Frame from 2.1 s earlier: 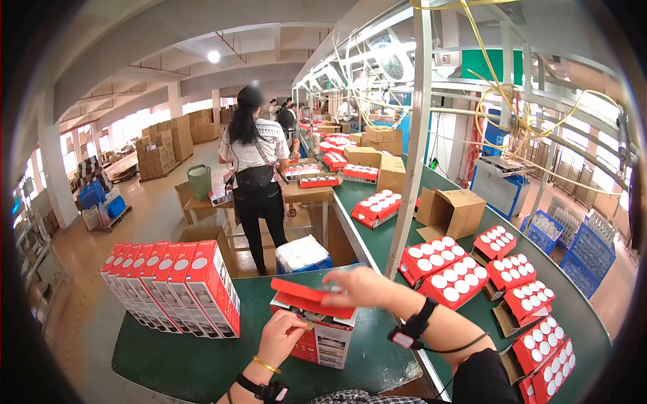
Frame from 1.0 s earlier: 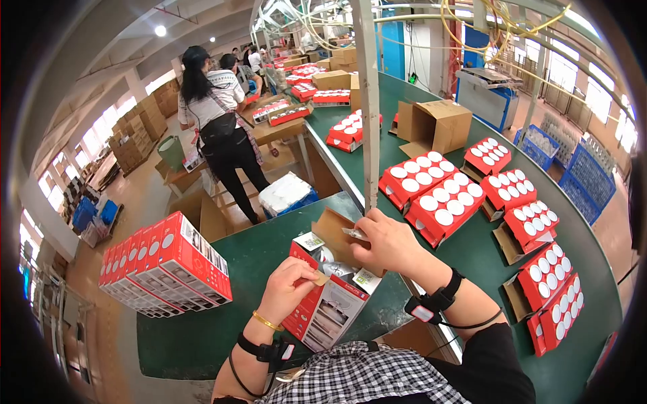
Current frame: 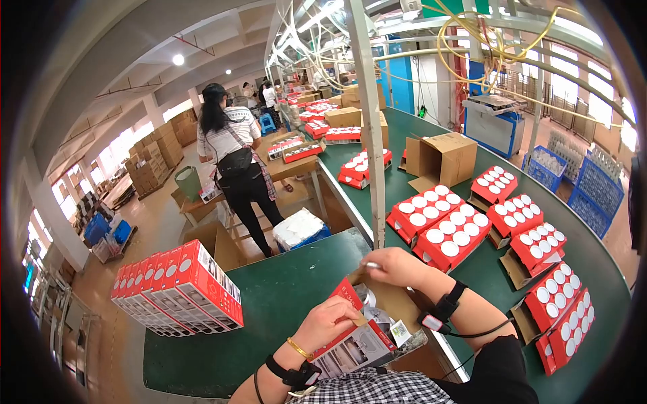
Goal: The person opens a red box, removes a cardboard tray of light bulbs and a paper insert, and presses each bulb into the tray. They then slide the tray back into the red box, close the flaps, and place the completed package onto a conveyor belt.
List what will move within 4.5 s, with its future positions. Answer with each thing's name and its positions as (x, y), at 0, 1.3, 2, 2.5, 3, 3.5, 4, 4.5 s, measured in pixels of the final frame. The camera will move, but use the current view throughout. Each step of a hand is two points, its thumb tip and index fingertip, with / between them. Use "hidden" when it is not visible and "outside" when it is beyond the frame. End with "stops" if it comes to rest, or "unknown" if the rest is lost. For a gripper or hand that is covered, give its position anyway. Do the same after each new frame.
red Xanlite box: (349, 333) (354, 331) (343, 340) (278, 352) (289, 356) (294, 355) stops
cardboard tray of eight bulbs: (374, 311) (392, 312) (405, 326) (388, 336) (406, 336) stops
white paper insert: hidden hidden hidden (401, 334) (419, 335) (418, 335) (410, 322) (294, 359)
small metal blade tool: (372, 266) (418, 308) hidden hidden (463, 319) stops
left hand: (351, 321)/(354, 316) (371, 321)/(376, 307) (288, 344)/(293, 340) (223, 354)/(231, 351) (214, 372)/(218, 363) (330, 350)/(334, 349) (386, 342)/(389, 340) (268, 381)/(268, 377)
right hand: (368, 273)/(365, 266) (405, 317)/(411, 313) (400, 337)/(403, 331) (441, 325)/(440, 317) (454, 326)/(454, 318) stops

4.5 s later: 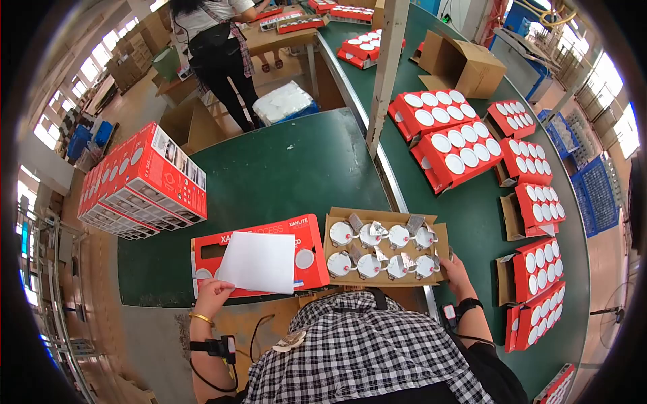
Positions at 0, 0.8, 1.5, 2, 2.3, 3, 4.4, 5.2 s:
cardboard tray of eight bulbs: (384, 248) (385, 246) (391, 243) (408, 229) (289, 246) (261, 257) (245, 253) (246, 254)
white paper insert: (258, 262) (303, 245) (242, 268) (242, 268) hidden hidden hidden hidden
small metal blade tool: (450, 252) (450, 252) (458, 248) (490, 231) (404, 225) hidden hidden hidden
left hand: (229, 289)/(229, 285) (274, 252)/(263, 231) (328, 232)/(317, 227) (335, 222)/(328, 224) (209, 250)/(204, 252) (206, 266)/(207, 261) (210, 248)/(211, 245) (218, 279)/(217, 275)
right hand: (439, 259)/(438, 251) (439, 258)/(436, 249) (448, 255)/(445, 247) (478, 240)/(474, 229) (391, 241)/(386, 229) (343, 238)/(349, 228) (231, 266)/(222, 255) (241, 287)/(230, 281)

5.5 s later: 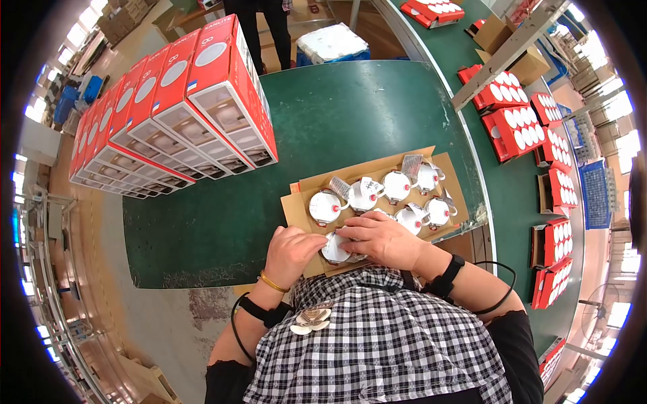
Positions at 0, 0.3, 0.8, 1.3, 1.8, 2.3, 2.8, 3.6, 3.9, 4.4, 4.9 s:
small metal blade tool: hidden hidden hidden hidden hidden hidden hidden hidden (411, 232) (428, 214) (430, 222)
left hand: (323, 247)/(323, 242) (338, 213)/(338, 207) (353, 194)/(351, 192) (353, 192)/(353, 191) (352, 192)/(352, 191) (362, 233)/(362, 229) (363, 234)/(362, 231) (363, 234)/(363, 231) (380, 212)/(378, 207) (403, 199)/(404, 195) (397, 223)/(396, 219)
right hand: (362, 255)/(345, 248) (376, 230)/(360, 213) (382, 211)/(374, 199) (383, 214)/(371, 198) (383, 214)/(372, 200) (397, 245)/(387, 239) (396, 247)/(385, 238) (396, 244)/(388, 239) (410, 239)/(403, 219) (431, 218)/(425, 201) (428, 235)/(420, 225)

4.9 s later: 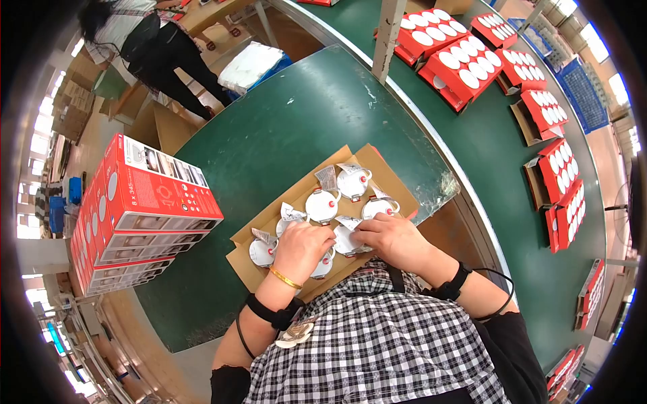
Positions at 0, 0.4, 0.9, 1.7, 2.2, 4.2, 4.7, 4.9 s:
small metal blade tool: (361, 235) (367, 239) (375, 245) (400, 224) (397, 224) hidden hidden hidden
left hand: (332, 244)/(329, 240) (332, 243)/(331, 239) (333, 240)/(331, 237) (366, 217)/(366, 212) (367, 217)/(366, 212) (342, 187)/(339, 184) stops
right hand: (371, 245)/(357, 238) (372, 244)/(357, 237) (383, 243)/(366, 233) (395, 229)/(389, 214) (395, 230)/(386, 212) (367, 203)/(360, 180) (368, 200)/(359, 181) (368, 206)/(358, 181)

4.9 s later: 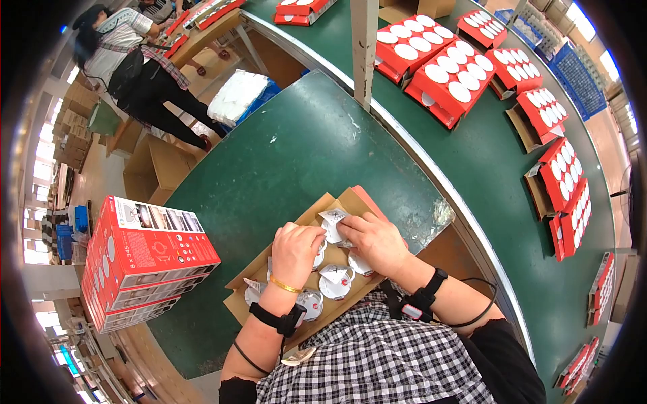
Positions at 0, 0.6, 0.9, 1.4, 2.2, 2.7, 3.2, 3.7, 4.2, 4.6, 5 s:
red Xanlite box: hidden (365, 197) (365, 197) (365, 197) (365, 197) (365, 197) (365, 197) (355, 283) (468, 272) (503, 253) (501, 205)
cardboard tray of eight bulbs: (315, 269) (310, 272) (310, 272) (306, 273) (270, 290) (271, 273) (295, 277) (314, 265) (480, 231) (519, 208) (517, 150)
white paper insert: hidden hidden hidden hidden (279, 377) (279, 377) (279, 377) (288, 374) (514, 313) (550, 202) (543, 122)
small metal blade tool: hidden (370, 232) (416, 227) (395, 232) (380, 230) (358, 188) hidden hidden hidden hidden (501, 234)
left hand: (322, 238)/(320, 235) (289, 261)/(290, 252) (217, 333)/(207, 320) (299, 346)/(261, 326) (225, 343)/(219, 339) (205, 308)/(211, 314) (243, 310)/(238, 305) (248, 299)/(257, 287) (429, 206)/(425, 203) (500, 151)/(487, 146) (492, 157)/(488, 152)
right hand: (354, 251)/(341, 228) (370, 235)/(363, 219) (405, 234)/(397, 220) (390, 241)/(371, 222) (357, 252)/(355, 231) (332, 207)/(356, 208) (351, 204)/(371, 205) (398, 232)/(399, 235) (527, 258)/(520, 253) (534, 266)/(529, 262) (513, 218)/(503, 216)

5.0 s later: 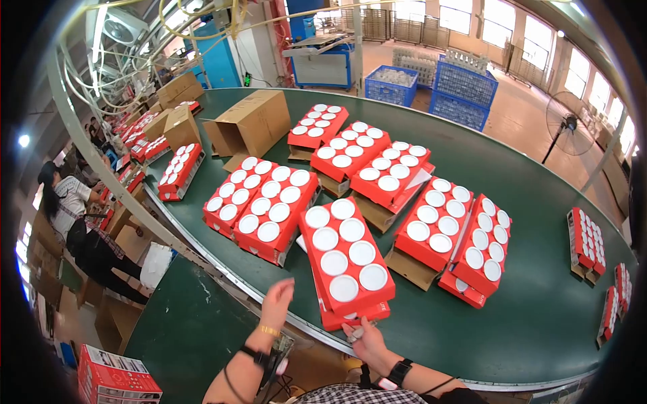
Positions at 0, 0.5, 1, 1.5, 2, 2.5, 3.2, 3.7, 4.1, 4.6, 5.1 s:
red Xanlite box: (349, 308) (298, 273) (304, 275) (263, 254) (250, 239) stops
cardboard tray of eight bulbs: (345, 252) (320, 227) (318, 227) (273, 213) (253, 216) stops
red Xanlite box: (118, 373) (118, 373) (118, 373) (118, 373) (118, 373) (129, 359) (160, 379) stops
small metal blade tool: (356, 334) (291, 304) (290, 295) (290, 286) (289, 276) (187, 387) (141, 394) (140, 394) (140, 394) (137, 392) (139, 399)
left hand: (290, 289)/(292, 282) (238, 381)/(243, 377) (220, 382)/(224, 377) (219, 392)/(222, 387) (115, 399)/(103, 396) (127, 395)/(115, 389) outside outside outside outside outside
right hand: (363, 315)/(355, 316) (293, 288)/(288, 290) (347, 253)/(346, 242) (292, 235)/(292, 228) (283, 280)/(284, 280) (187, 391)/(189, 390) (141, 397)/(150, 400) (140, 396)/(149, 400) (140, 396)/(148, 401) (137, 395)/(144, 398) (138, 402)/outside

